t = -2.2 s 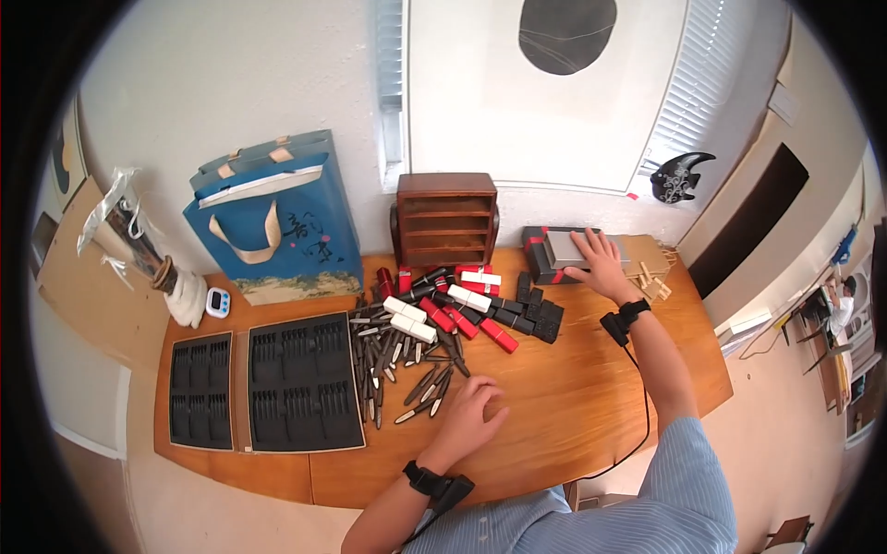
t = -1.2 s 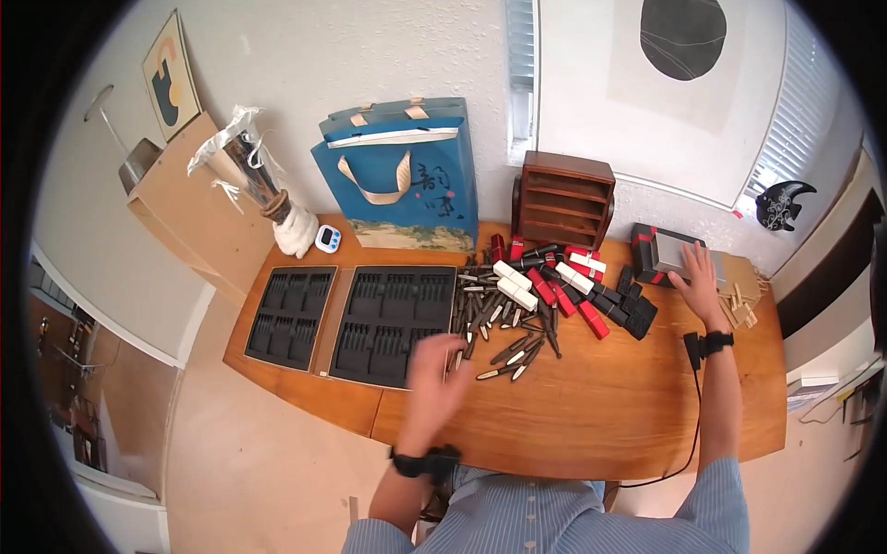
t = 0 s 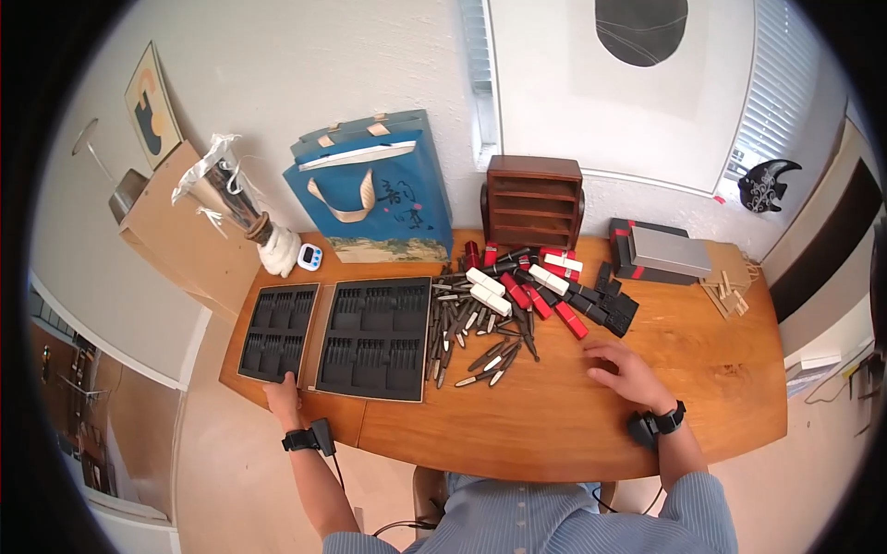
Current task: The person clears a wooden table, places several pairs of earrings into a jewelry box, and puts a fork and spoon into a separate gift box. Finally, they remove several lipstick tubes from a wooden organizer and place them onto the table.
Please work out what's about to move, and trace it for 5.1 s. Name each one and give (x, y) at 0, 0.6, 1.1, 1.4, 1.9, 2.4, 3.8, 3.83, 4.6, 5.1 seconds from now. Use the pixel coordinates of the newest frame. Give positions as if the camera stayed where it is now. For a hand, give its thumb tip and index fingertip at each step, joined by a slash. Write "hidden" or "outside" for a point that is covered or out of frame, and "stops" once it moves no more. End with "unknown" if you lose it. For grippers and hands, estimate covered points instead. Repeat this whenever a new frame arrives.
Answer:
open black slotted case: (333, 338) (325, 358) (329, 356) (321, 350) stops
bunch of square black lipsticks: (618, 313) (618, 313) (618, 313) (625, 314) (615, 331) (616, 330) (512, 190) (510, 190) stops
bunch of square black lipsticks: (607, 283) (607, 283) (607, 283) (607, 283) (607, 283) (607, 283) (607, 283) (607, 283) (604, 289) (622, 310)
left hand: (284, 369)/(287, 389) (273, 391)/(278, 410) (422, 407)/(387, 375) (407, 398)/(390, 370) (472, 383)/(458, 358) (584, 390)/(582, 390) (578, 384)/(580, 383) stops
right hand: (591, 376)/(589, 355) (595, 367)/(591, 354) (597, 356)/(595, 346) (623, 333)/(627, 316) (605, 352)/(611, 323) (617, 348)/(630, 319) (498, 193)/(534, 181) (497, 194)/(532, 182) (598, 283)/(602, 265) (610, 328)/(618, 312)

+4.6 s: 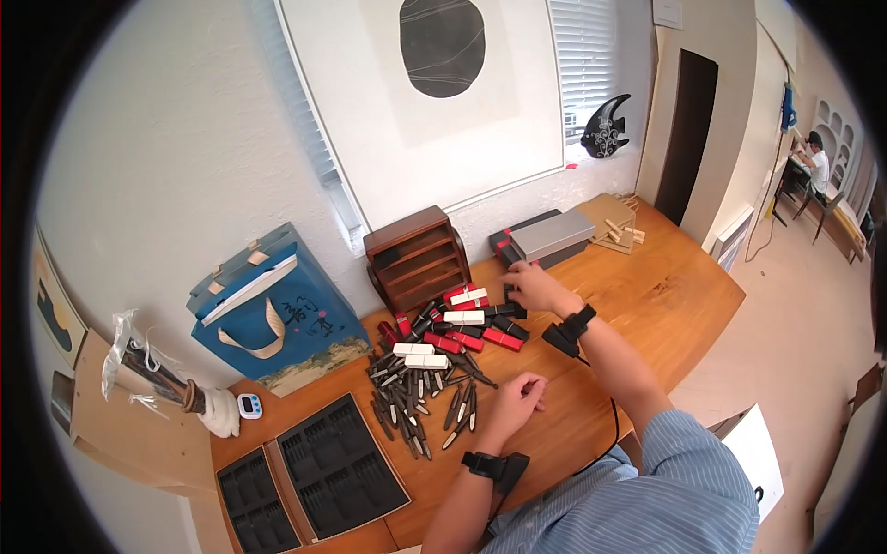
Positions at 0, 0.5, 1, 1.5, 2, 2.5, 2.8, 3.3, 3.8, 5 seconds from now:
bunch of square black lipsticks: (514, 296) (540, 303) (539, 304) (498, 291) (424, 249) (412, 250) stops
right hand: (506, 295)/(501, 279) (538, 324)/(537, 307) (546, 325)/(547, 294) (499, 304)/(506, 279) (417, 268)/(440, 245) (394, 264)/(427, 231) (404, 255)/(421, 235) (437, 282)/(434, 271) (433, 321)/(429, 312) (415, 309)/(413, 299)

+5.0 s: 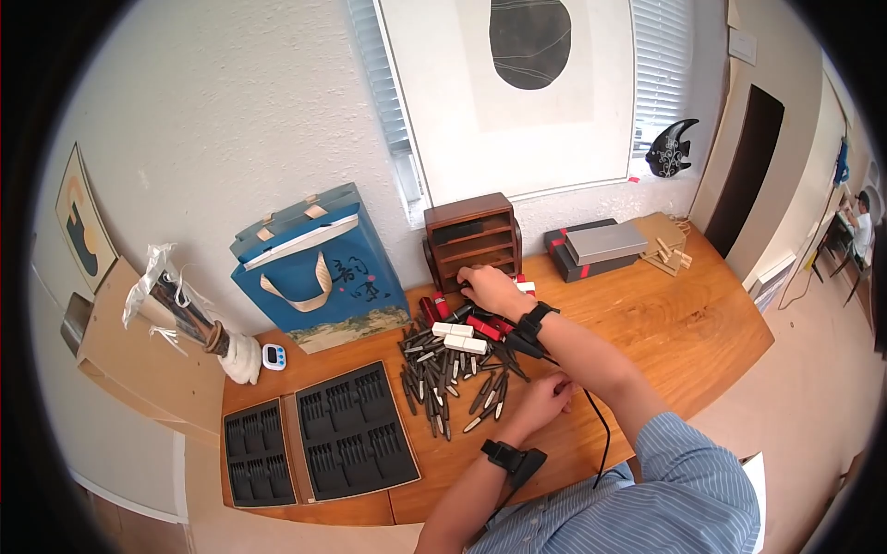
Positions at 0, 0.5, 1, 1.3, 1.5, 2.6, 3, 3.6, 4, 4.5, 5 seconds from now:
round black lipstick tube: (464, 285) (463, 254) (444, 251) (503, 238) stops
right hand: (463, 290)/(463, 280) (462, 251)/(477, 254) (442, 260)/(449, 246) (461, 265)/(461, 253) (534, 292)/(530, 291) (582, 308)/(577, 308) (579, 302)/(573, 303) (568, 304)/(564, 306) stops

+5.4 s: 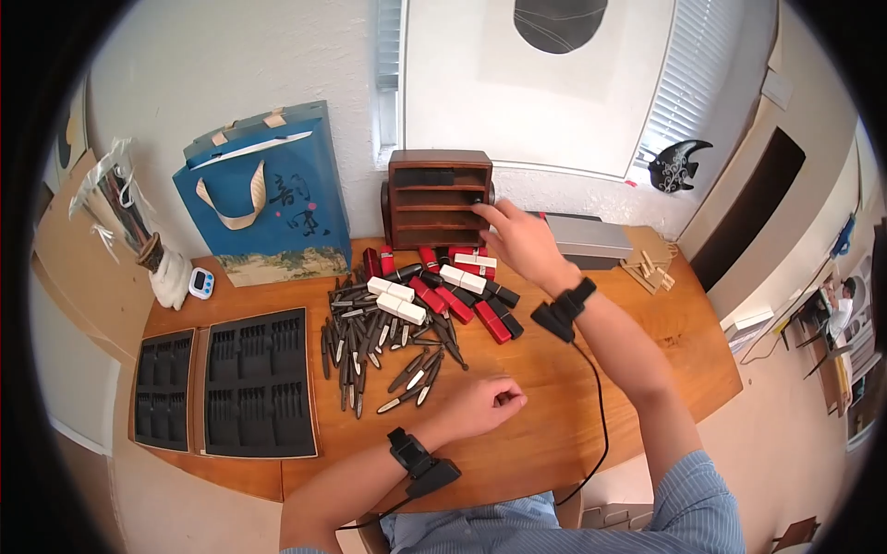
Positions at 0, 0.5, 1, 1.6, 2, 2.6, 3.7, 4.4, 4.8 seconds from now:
round black lipstick tube: (407, 271) (407, 271) (407, 271) (407, 271) (407, 271) (407, 271) (440, 268) (463, 200) (461, 198)
left hand: (524, 402)/(518, 400) (524, 401)/(518, 400) (523, 400)/(518, 400) (523, 399)/(517, 401) (522, 399)/(518, 399) (523, 405)/(518, 402) (443, 278)/(451, 269) (469, 201)/(459, 198) (459, 211)/(454, 202)
right hand: (488, 236)/(486, 220) (487, 214)/(477, 196) (465, 215)/(464, 204) (469, 212)/(479, 213) (474, 210)/(483, 208) (509, 269)/(515, 277) (518, 277)/(515, 280) stops

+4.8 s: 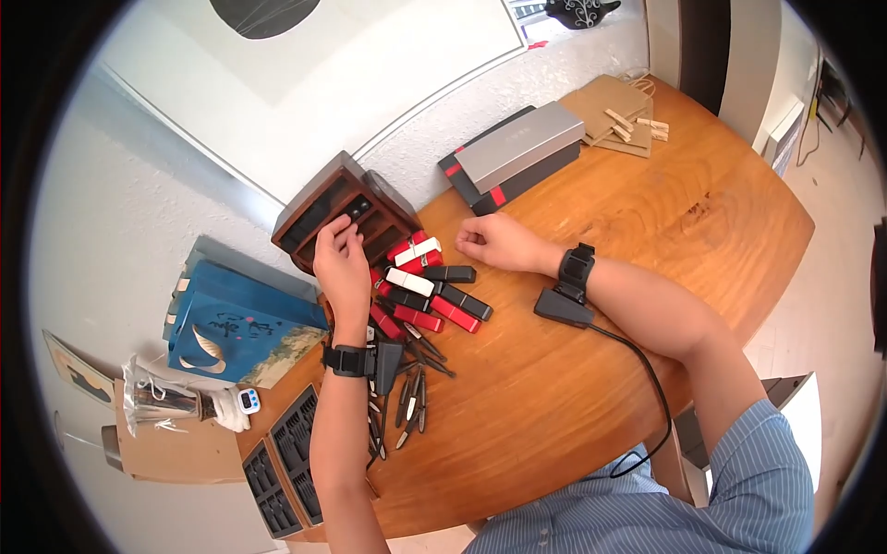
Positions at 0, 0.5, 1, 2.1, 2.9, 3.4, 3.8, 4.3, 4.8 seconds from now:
round black lipstick tube: hidden (344, 313) (357, 286) (344, 220) stops
round black lipstick tube: (383, 269) (383, 269) (383, 269) (383, 269) (383, 269) (386, 274) (374, 277) (332, 238) (336, 229)
left hand: (353, 229)/(346, 223) (343, 308)/(342, 296) (361, 290)/(348, 281) (325, 258)/(323, 248) (364, 274)/(373, 260) (399, 292)/(396, 277) (382, 280)/(372, 277) (328, 234)/(327, 243) (327, 243)/(324, 225)

